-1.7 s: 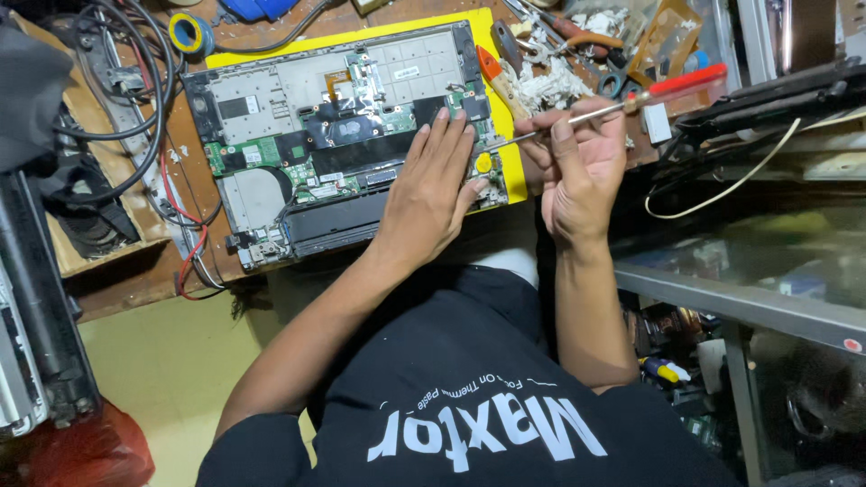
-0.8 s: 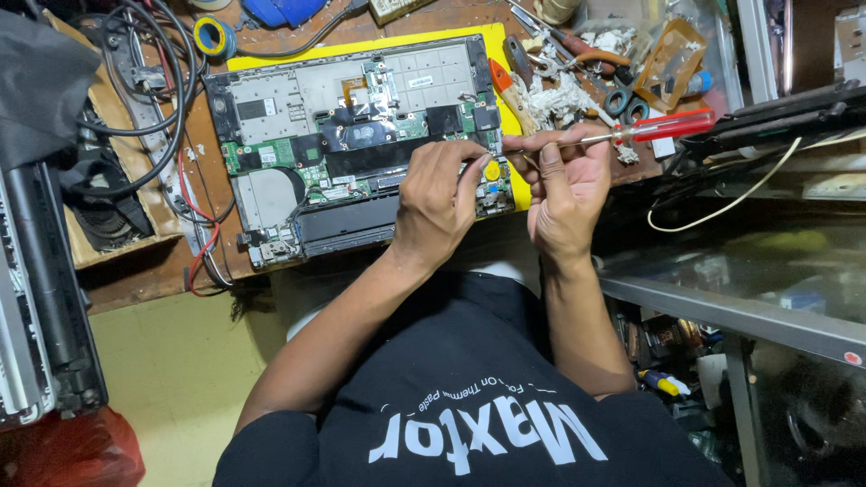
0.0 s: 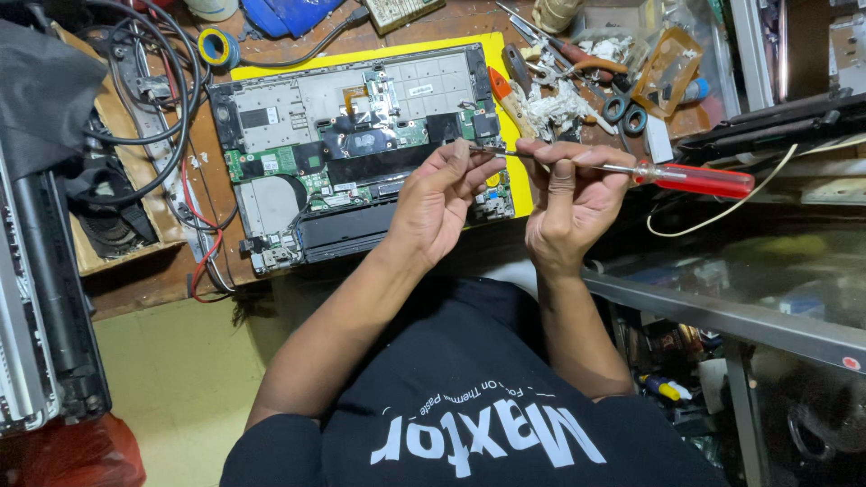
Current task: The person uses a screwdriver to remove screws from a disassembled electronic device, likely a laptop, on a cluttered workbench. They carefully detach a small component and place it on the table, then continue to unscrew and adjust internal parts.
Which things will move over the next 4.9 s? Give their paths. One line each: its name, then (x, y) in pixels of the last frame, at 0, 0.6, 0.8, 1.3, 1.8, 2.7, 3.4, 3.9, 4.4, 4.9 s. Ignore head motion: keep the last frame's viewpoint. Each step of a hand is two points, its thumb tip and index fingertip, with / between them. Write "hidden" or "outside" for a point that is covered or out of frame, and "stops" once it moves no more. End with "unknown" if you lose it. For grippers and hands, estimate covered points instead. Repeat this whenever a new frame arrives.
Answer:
red-handled screwdriver: (622, 169) (626, 125) (604, 116) (580, 117) (568, 107) (545, 91) (579, 94) (597, 114) (579, 136) (578, 134)
left hand: (465, 145)/(473, 148) (495, 193)/(499, 171) (502, 197)/(501, 167) (499, 194)/(499, 166) (497, 193)/(499, 170) (487, 139)/(506, 151) (484, 184)/(485, 141) (472, 167)/(461, 124) (470, 160)/(471, 143) (469, 165)/(474, 159)
right hand: (569, 156)/(582, 162) (556, 125)/(564, 127) (542, 126)/(547, 129) (534, 125)/(531, 131) (500, 131)/(523, 139) (532, 105)/(558, 33) (510, 122)/(495, 121) (533, 132)/(532, 123) (516, 145)/(516, 143) (516, 145)/(514, 145)

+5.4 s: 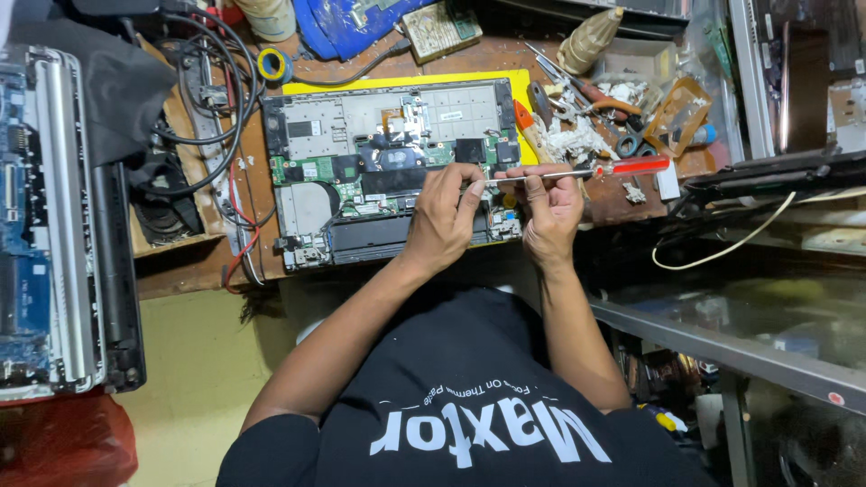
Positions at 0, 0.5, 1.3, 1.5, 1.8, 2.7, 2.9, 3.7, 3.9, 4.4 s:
red-handled screwdriver: (585, 172) (579, 171) (572, 183) (569, 183) (566, 180) (514, 112) (495, 98) (464, 87) (465, 87) (451, 83)
left hand: (481, 184)/(483, 186) (462, 182)/(468, 174) (440, 162)/(449, 164) (439, 165)/(448, 166) (436, 167)/(441, 170) (431, 179)/(406, 140) (435, 178)/(409, 140) (432, 140)/(456, 147) (449, 127)/(469, 89) (444, 113)/(464, 113)
right hand: (532, 173)/(529, 173) (524, 170)/(522, 170) (517, 170)/(514, 171) (513, 170)/(512, 172) (504, 170)/(503, 174) (465, 129)/(462, 128) (448, 128)/(464, 135) (434, 117)/(440, 46) (442, 74)/(463, 58) (460, 71)/(457, 52)

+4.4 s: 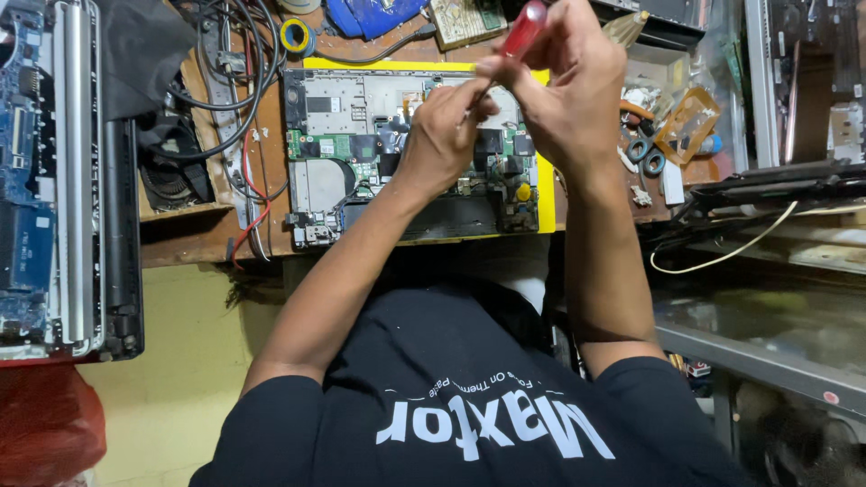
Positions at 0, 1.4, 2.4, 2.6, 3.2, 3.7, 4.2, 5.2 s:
red-handled screwdriver: (503, 61) (454, 128) (440, 136) stops
crumpled white tissue wad: (602, 137) (602, 137) (602, 137) (602, 137) (602, 137) (602, 137) (602, 137) (625, 113)
left hand: (474, 100)/(494, 101) (438, 167)/(449, 134) (494, 177)/(507, 139) (495, 178)/(507, 140) (501, 180)/(508, 141) (407, 102)/(408, 72) (427, 105)/(422, 93) (554, 149)/(551, 144)
right hand: (508, 53)/(510, 32) (522, 133)/(521, 129) (517, 131)/(523, 128) (517, 133)/(521, 132) (517, 132)/(519, 137) (454, 112)/(456, 83) (445, 122)/(453, 95) (640, 122)/(642, 113)

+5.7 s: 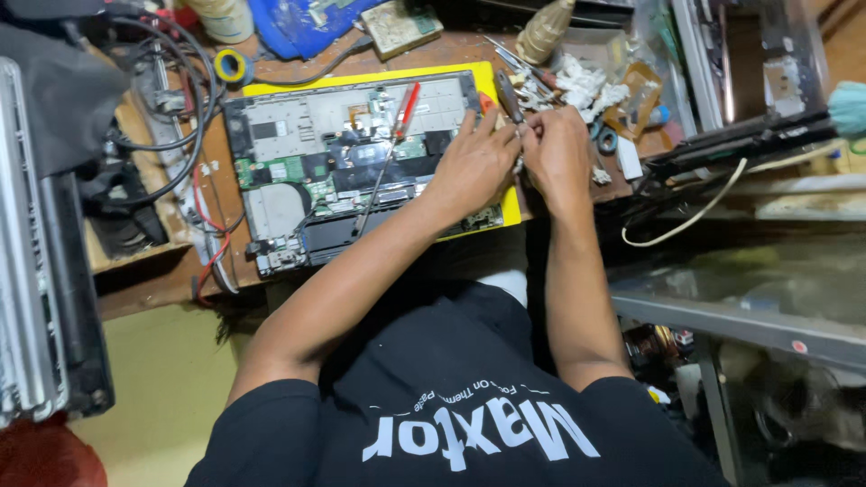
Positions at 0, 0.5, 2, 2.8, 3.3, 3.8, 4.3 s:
metal tweezers: hidden hidden (383, 137) (365, 129) (355, 125) (415, 114) (415, 129)
left hand: (506, 170)/(515, 146) (394, 101)/(397, 88) (246, 22)/(268, 77) (321, 74)/(326, 74) (339, 90)/(352, 94) (378, 118)/(362, 111) (378, 119)/(356, 108)
right hand: (525, 127)/(532, 125) (563, 64)/(556, 69) (378, 145)/(395, 154) (376, 136)/(377, 141) (352, 129)/(367, 142) (409, 119)/(415, 131) (404, 123)/(409, 131)

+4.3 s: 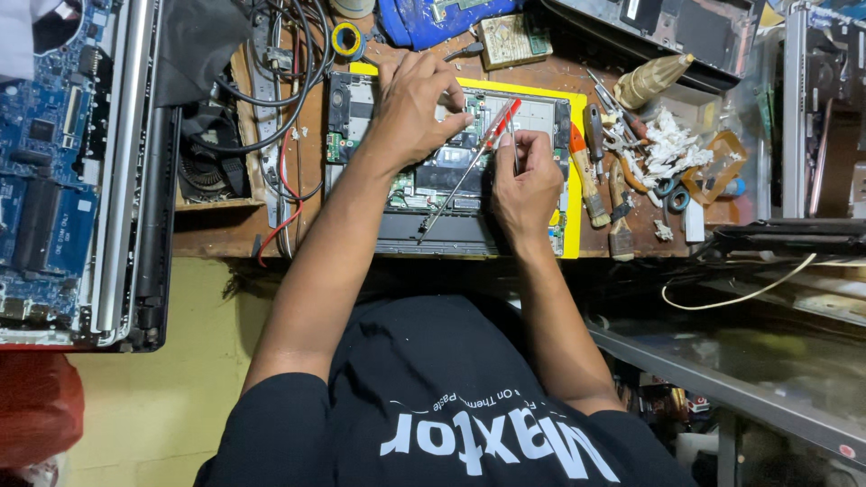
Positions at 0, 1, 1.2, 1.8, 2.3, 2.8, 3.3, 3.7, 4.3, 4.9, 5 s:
metal tweezers: (514, 146) (449, 148) (446, 148) (445, 148) (447, 150) (447, 149) (475, 143) (445, 155) (449, 163) stops
left hand: (475, 126)/(459, 111) (451, 107)/(457, 104) (444, 98)/(455, 105) (476, 112)/(454, 110) (457, 88)/(442, 114) (457, 94)/(451, 115) (460, 95)/(451, 110) (460, 96)/(453, 108) (455, 110)/(454, 107) (467, 88)/(448, 113) (477, 93)/(454, 109)
right hand: (507, 138)/(507, 146) (450, 157)/(468, 166) (449, 159)/(465, 166) (450, 160)/(463, 163) (452, 161)/(472, 174) (453, 159)/(468, 169) (482, 152)/(484, 162) (444, 167)/(440, 138) (448, 169)/(445, 156) stops

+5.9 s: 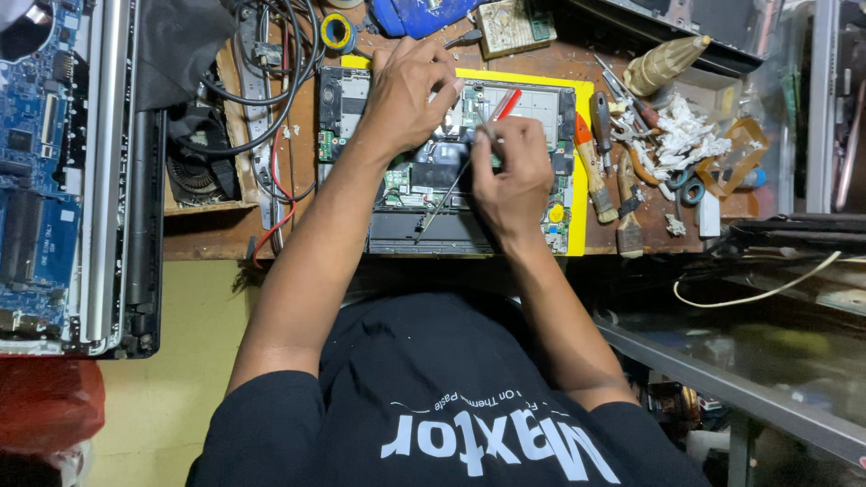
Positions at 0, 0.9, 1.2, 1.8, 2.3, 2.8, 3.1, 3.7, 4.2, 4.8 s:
metal tweezers: (486, 130) (469, 99) (482, 98) (532, 113) stops
left hand: (462, 86)/(450, 104) (452, 95)/(444, 103) (457, 95)/(444, 102) (462, 112)/(465, 100) (467, 116)/(462, 103) (463, 106)/(463, 102) (455, 107)/(458, 113) (462, 100)/(464, 126) (459, 97)/(460, 116) (466, 98)/(458, 113)
right hand: (480, 137)/(481, 135) (466, 108)/(482, 116) (484, 108)/(493, 120) (524, 113)/(522, 128) stops

